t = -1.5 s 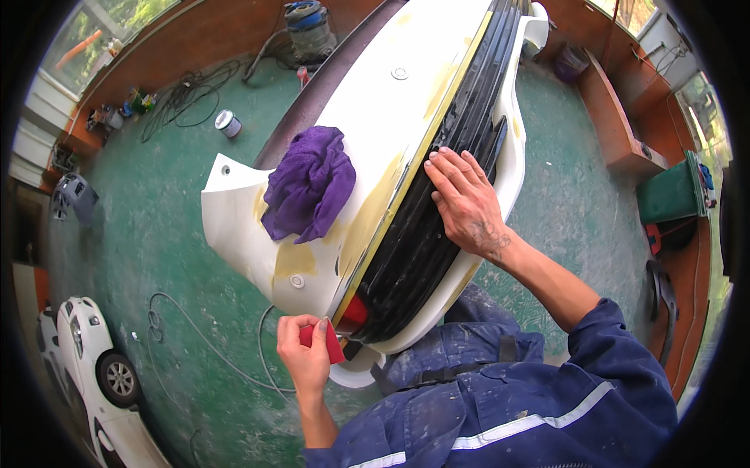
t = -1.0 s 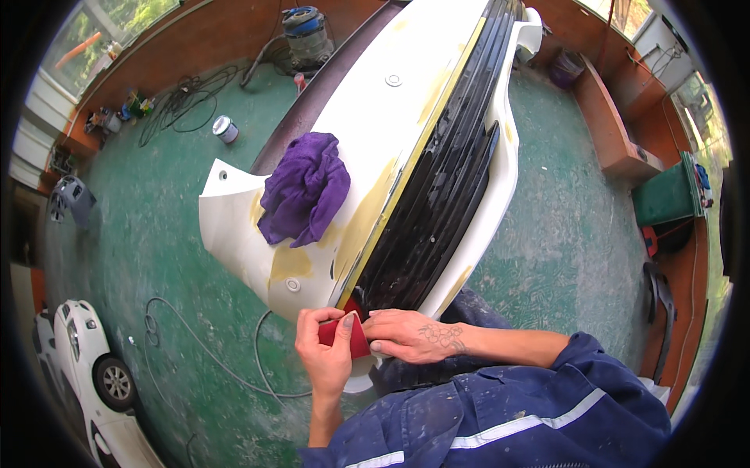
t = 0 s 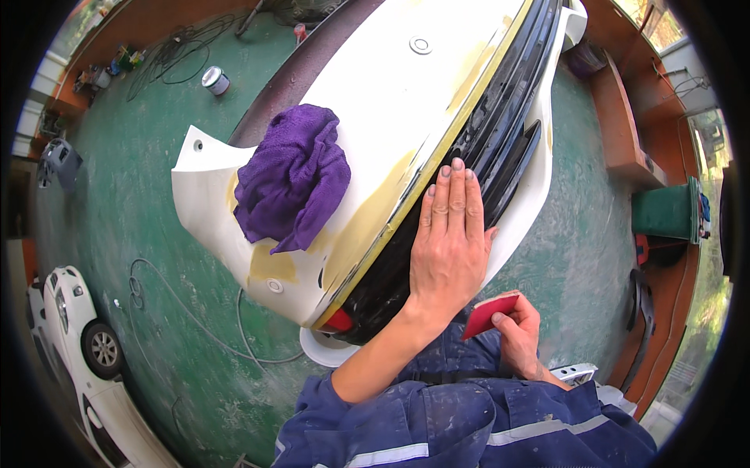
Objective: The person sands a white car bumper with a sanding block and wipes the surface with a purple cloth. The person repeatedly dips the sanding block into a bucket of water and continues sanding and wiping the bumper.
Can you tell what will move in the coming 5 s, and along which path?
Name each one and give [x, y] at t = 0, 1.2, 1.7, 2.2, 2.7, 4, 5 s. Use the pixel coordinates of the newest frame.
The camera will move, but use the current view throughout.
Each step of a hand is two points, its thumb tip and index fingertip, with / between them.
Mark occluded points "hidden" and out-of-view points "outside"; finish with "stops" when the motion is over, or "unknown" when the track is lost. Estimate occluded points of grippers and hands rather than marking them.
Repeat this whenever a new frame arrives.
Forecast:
red and black sanding block: [489, 316] [483, 329] [482, 328] [483, 327] [483, 328] [386, 410] [283, 419]
left hand: [490, 230]/[467, 172] [423, 286]/[403, 250] [411, 282]/[406, 249] [413, 281]/[405, 248] [424, 270]/[419, 226] [362, 421]/[364, 406] [283, 417]/[285, 401]
right hand: [493, 318]/[488, 304] [487, 331]/[482, 318] [485, 331]/[480, 317] [486, 329]/[481, 315] [486, 330]/[482, 316] [427, 215]/[426, 174] [283, 433]/[263, 415]

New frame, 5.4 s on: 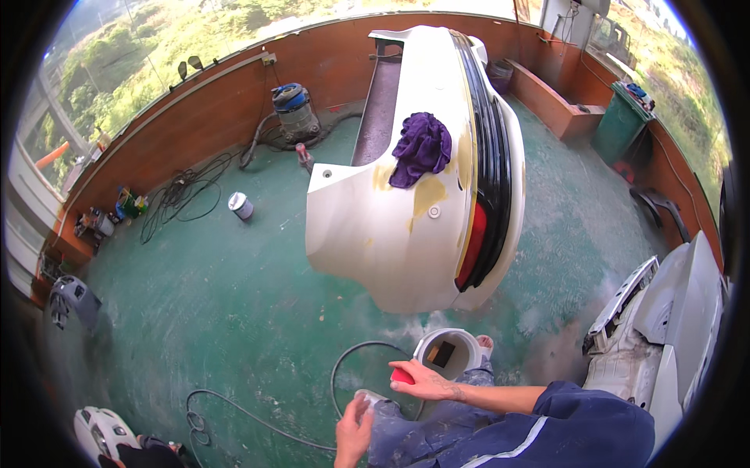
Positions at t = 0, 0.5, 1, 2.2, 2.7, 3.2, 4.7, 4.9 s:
red and black sanding block: [402, 376] [407, 351] [399, 247] [408, 239] [406, 267] [400, 237] hidden [413, 248]
purple cloth: [421, 149] [421, 149] [421, 149] [441, 158] [441, 155] [443, 103] hidden [441, 106]
left hand: [368, 412]/[359, 399] [344, 316]/[340, 271] [385, 207]/[426, 172] [425, 194]/[431, 193] [416, 187]/[428, 189] [421, 126]/[444, 117] [420, 109]/[446, 101] [425, 123]/[449, 114]
right hand: [392, 386]/[394, 363] [387, 356]/[418, 339] [381, 244]/[415, 240] [423, 254]/[412, 250] [423, 275]/[410, 270] [423, 248]/[413, 252] [442, 227]/[433, 226] [431, 258]/[421, 254]

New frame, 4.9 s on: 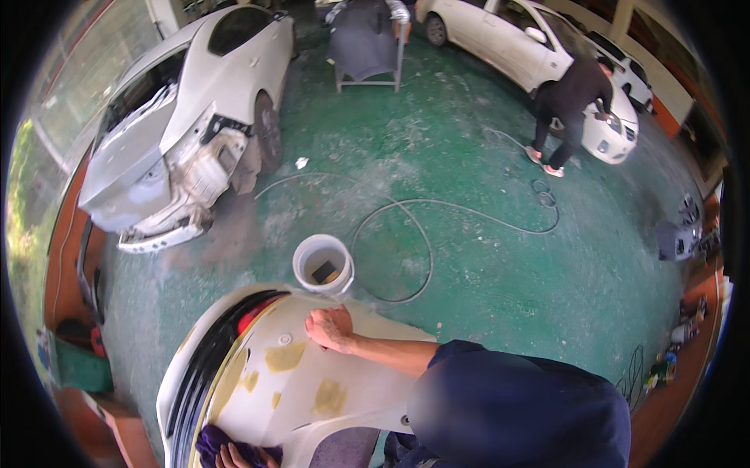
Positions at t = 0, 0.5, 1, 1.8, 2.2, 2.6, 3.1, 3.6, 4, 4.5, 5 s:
red and black sanding block: [321, 343] [337, 331] [340, 346] [341, 348] [339, 337] [342, 351] [328, 353] [321, 352] [305, 348] [298, 352] [305, 371]
purple cloth: [229, 449] [225, 453] [225, 453] [224, 454] [223, 453] [223, 454] [222, 456] [225, 452] [218, 437] [229, 430] [220, 432]
left hand: [262, 457]/[227, 451] [266, 457]/[233, 449] [267, 458]/[234, 450] [268, 460]/[236, 452] [266, 456]/[233, 449] [269, 458]/[236, 451] [267, 456]/[235, 450] [261, 459]/[229, 453] [259, 453]/[217, 435] [243, 410]/[235, 408] [243, 422]/[234, 416]
right hand: [306, 327]/[315, 335] [316, 317]/[325, 319] [316, 327]/[327, 328] [320, 331]/[329, 332] [316, 318]/[325, 321] [318, 329]/[329, 331] [302, 337]/[314, 336] [294, 333]/[304, 332] [282, 335]/[288, 335] [277, 340]/[282, 340] [275, 358]/[284, 356]

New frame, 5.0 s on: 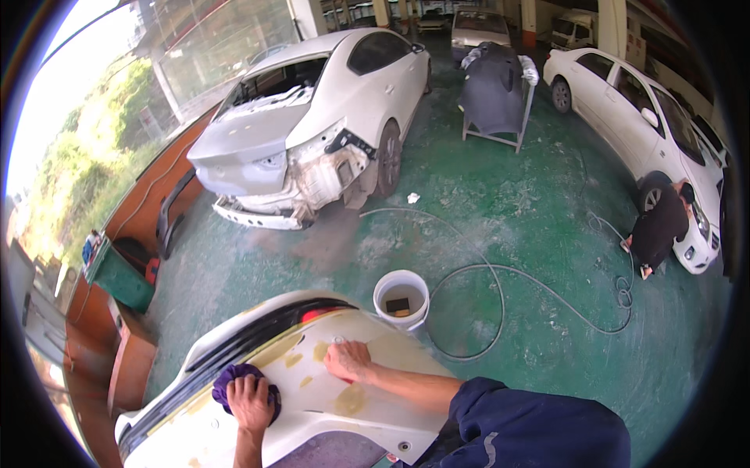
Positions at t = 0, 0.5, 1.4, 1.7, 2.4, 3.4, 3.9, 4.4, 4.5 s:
red and black sanding block: [348, 379] [365, 352] [343, 353] [345, 353] [344, 353] [350, 352] [332, 353] [340, 366] [332, 346]
purple cloth: [244, 391] [211, 422] stops
left hand: [268, 394]/[264, 385] [235, 422]/[215, 404] stops
right hand: [329, 357]/[336, 359] [370, 361]/[359, 341] [351, 362]/[341, 350] [354, 360]/[342, 351] [352, 355]/[339, 349] [359, 355]/[345, 351] [350, 362]/[333, 350] [348, 369]/[324, 358] [342, 360]/[321, 347]

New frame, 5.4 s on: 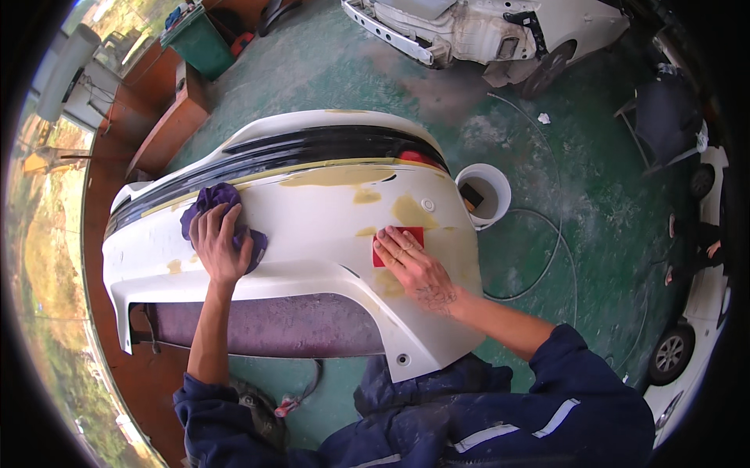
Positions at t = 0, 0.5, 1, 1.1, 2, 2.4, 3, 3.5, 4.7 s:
red and black sanding block: [398, 246] [421, 294] [399, 291] [385, 280] [404, 293] [385, 288] [369, 296] [389, 304] [417, 269]
purple cloth: [220, 222] [221, 226] [219, 226] [223, 220] [218, 225] [218, 224] [219, 223] [218, 225] [373, 237]
left hand: [247, 235]/[237, 206] [246, 234]/[237, 206] [249, 232]/[240, 206] [250, 230]/[241, 204] [254, 231]/[246, 208] [253, 230]/[245, 208] [252, 231]/[243, 209] [252, 231]/[243, 208] [394, 274]/[397, 234]
right hand: [404, 269]/[386, 243] [421, 315]/[400, 299] [395, 313]/[373, 300] [385, 308]/[365, 295] [403, 313]/[380, 305] [391, 313]/[366, 309] [379, 313]/[353, 311] [392, 315]/[367, 313] [442, 276]/[416, 260]

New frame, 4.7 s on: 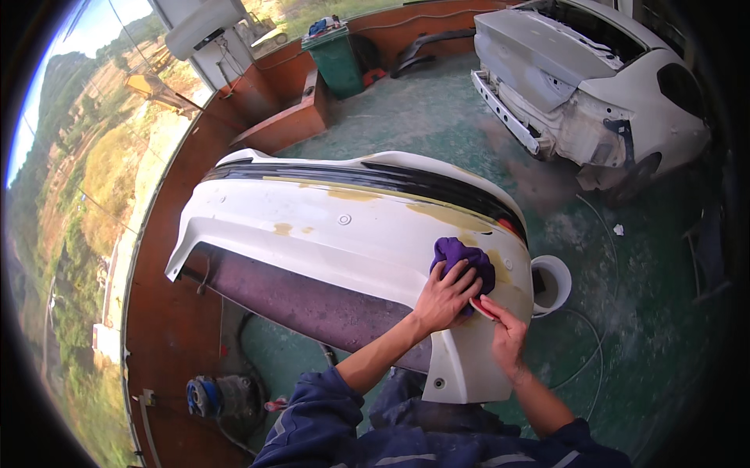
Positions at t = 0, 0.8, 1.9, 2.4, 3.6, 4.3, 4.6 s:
red and black sanding block: [483, 309] [511, 416] [530, 382] [534, 367] [513, 346] [508, 367] [509, 363]
purple cloth: [463, 269] [269, 196] stops
left hand: [460, 312]/[476, 278] [386, 252]/[383, 219] [419, 250]/[427, 218] [471, 259]/[485, 232] [434, 261]/[433, 225] [481, 267]/[480, 231] [464, 256]/[467, 222]
right hand: [500, 322]/[485, 301] [504, 426]/[518, 404] [533, 386]/[536, 370] [535, 370]/[537, 354] [516, 351]/[516, 335] [510, 370]/[512, 356] [511, 366]/[512, 352]

